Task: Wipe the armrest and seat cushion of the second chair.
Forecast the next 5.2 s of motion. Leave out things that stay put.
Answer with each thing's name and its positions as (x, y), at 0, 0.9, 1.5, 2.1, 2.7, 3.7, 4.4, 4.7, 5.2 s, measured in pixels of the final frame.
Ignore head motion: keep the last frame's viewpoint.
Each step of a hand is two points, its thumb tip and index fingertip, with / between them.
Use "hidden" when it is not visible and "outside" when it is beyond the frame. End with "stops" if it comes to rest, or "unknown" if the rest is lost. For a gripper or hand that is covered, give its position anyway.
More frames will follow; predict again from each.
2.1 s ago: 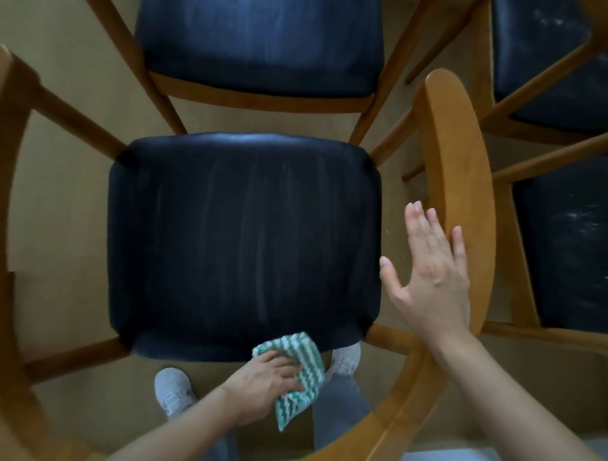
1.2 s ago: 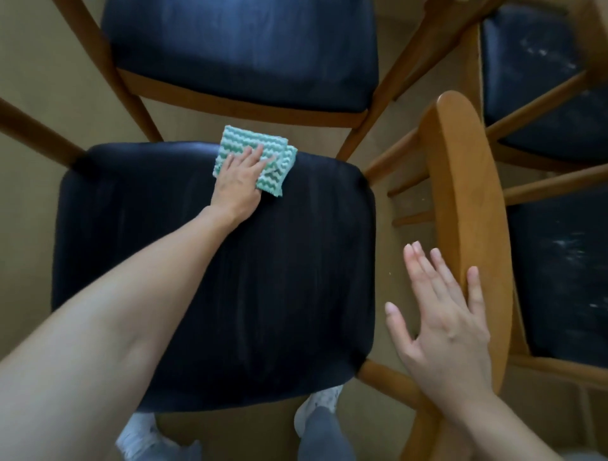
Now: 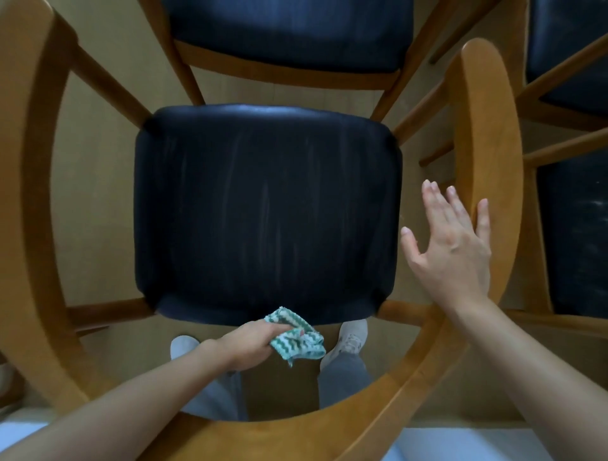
green and white striped cloth: (295, 337) (279, 138) (283, 300) (280, 342) (232, 102) (310, 305) (364, 135) (373, 234) (358, 303)
left hand: (274, 338)/(305, 327) (272, 156)/(285, 133) (265, 312)/(298, 292) (256, 343)/(278, 343) (226, 121)/(239, 91) (291, 290)/(315, 290) (363, 145)/(378, 130) (365, 251)/(383, 242) (351, 331)/(365, 322)

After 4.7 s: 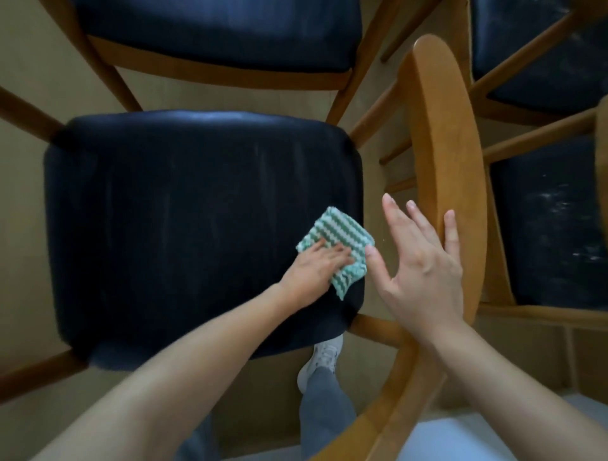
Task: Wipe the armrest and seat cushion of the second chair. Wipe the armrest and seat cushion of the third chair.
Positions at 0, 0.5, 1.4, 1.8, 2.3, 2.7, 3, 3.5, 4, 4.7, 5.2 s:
green and white striped cloth: (337, 247) (327, 326) (306, 303) (382, 328) outside hidden hidden hidden hidden hidden hidden
left hand: (330, 268)/(348, 255) (322, 358)/(337, 346) (310, 297)/(316, 304) (394, 327)/(424, 324) unknown
right hand: (368, 240)/(387, 196) (368, 241)/(387, 197) (366, 250)/(377, 202) (404, 356)/(372, 289) outside unknown

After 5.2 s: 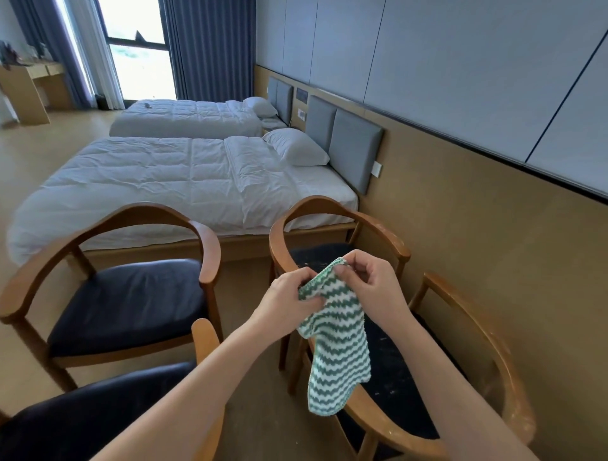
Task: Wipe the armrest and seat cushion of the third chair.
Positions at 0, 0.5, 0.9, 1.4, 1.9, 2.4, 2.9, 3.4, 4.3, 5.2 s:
green and white striped cloth: (335, 337) (315, 306) (300, 310) (317, 316) (307, 314) (305, 316) (335, 337) (374, 351) (318, 321) (341, 376)
left hand: (328, 296)/(326, 286) (307, 279)/(285, 272) (307, 241)/(305, 231) (301, 294)/(311, 298) (288, 297)/(293, 277) (300, 291)/(298, 287) (304, 297)/(303, 282) (289, 358)/(285, 330) (298, 335)/(286, 324) (295, 342)/(293, 329)
right hand: (333, 266)/(331, 274) (352, 261)/(344, 267) (318, 303)/(307, 291) (333, 282)/(326, 270) (336, 300)/(334, 285) (333, 307)/(331, 289) (341, 323)/(337, 326) (377, 346)/(373, 351) (317, 332)/(314, 329) (338, 384)/(339, 366)

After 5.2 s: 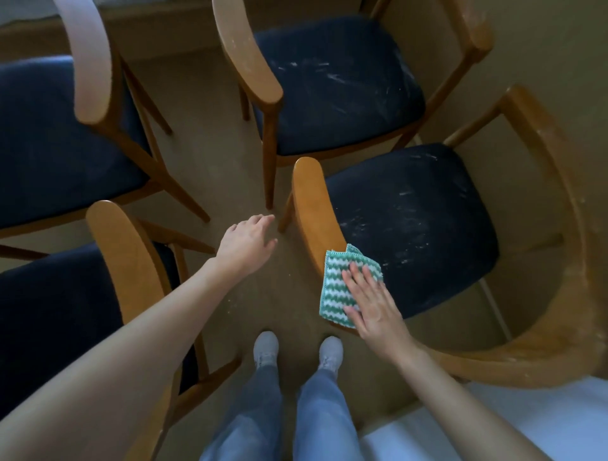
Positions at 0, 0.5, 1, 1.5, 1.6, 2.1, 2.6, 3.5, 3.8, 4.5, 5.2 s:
green and white striped cloth: (348, 287) (302, 178) (399, 340) (336, 260) (326, 241) (422, 349) (349, 265) (308, 174) (323, 192) (364, 288) (448, 356)
left hand: (276, 233)/(271, 208) (263, 235)/(258, 208) (311, 238)/(304, 201) (307, 237)/(301, 199) (304, 236)/(298, 199) (330, 227)/(317, 192) (326, 206)/(304, 176) (323, 204)/(303, 178) (323, 204)/(306, 175) (321, 204)/(303, 175) (323, 212)/(308, 180)
right hand: (344, 303)/(345, 268) (300, 189)/(301, 158) (395, 363)/(392, 322) (335, 268)/(340, 235) (323, 251)/(327, 219) (419, 347)/(416, 318) (348, 262)/(344, 242) (311, 174)/(310, 162) (323, 182)/(315, 174) (365, 282)/(358, 260) (423, 359)/(417, 330)

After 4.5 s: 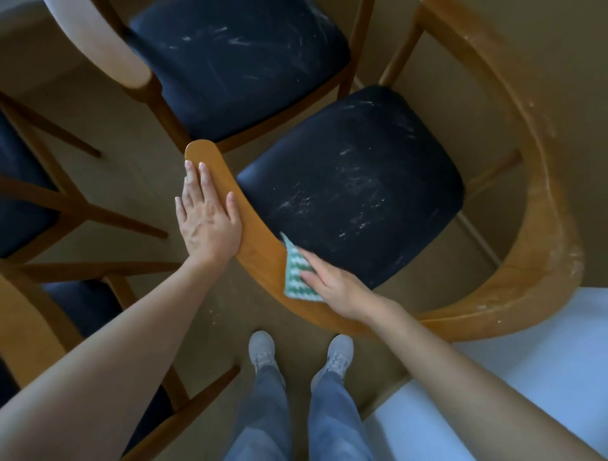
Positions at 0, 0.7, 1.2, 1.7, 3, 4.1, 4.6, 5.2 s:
green and white striped cloth: (302, 273) (411, 324) (296, 295) (331, 315) (210, 196) (382, 332) (266, 267) (192, 157)
left hand: (228, 191)/(197, 164) (230, 201)/(202, 168) (197, 268)/(172, 240) (225, 295)/(203, 264) (185, 296)/(158, 264) (191, 307)/(165, 273) (190, 298)/(168, 266) (185, 269)/(165, 236)
right hand: (299, 267)/(290, 243) (383, 335)/(376, 302) (288, 320)/(278, 279) (341, 336)/(313, 307) (209, 223)/(176, 183) (372, 351)/(349, 309) (254, 291)/(229, 245) (178, 165)/(172, 128)

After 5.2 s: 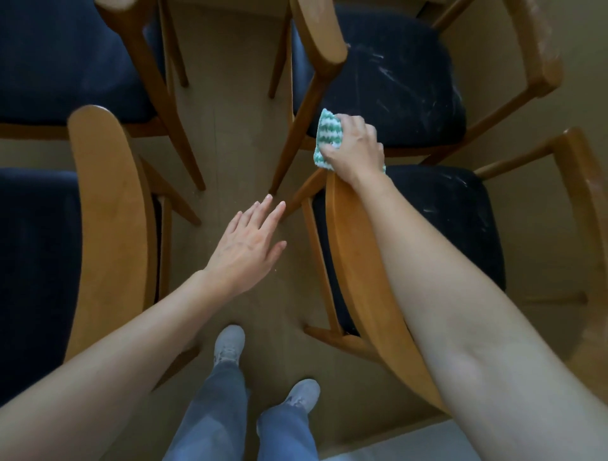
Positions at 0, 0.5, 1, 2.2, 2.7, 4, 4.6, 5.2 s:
green and white striped cloth: (338, 143) (374, 302) (544, 431) (606, 377) (605, 371) (602, 396) (554, 414) (556, 394)
left hand: (286, 236)/(283, 195) (318, 228)/(321, 181) (442, 337)/(459, 293) (454, 380)/(439, 341) (459, 381)/(444, 344) (451, 383)/(441, 347) (457, 381)/(441, 347) (450, 382)/(447, 343)
right hand: (326, 142)/(338, 109) (348, 333)/(356, 277) (506, 443)/(518, 398) (599, 375)/outside (604, 371)/outside (575, 378)/(570, 367) (519, 393)/(509, 390) (519, 387)/(510, 387)

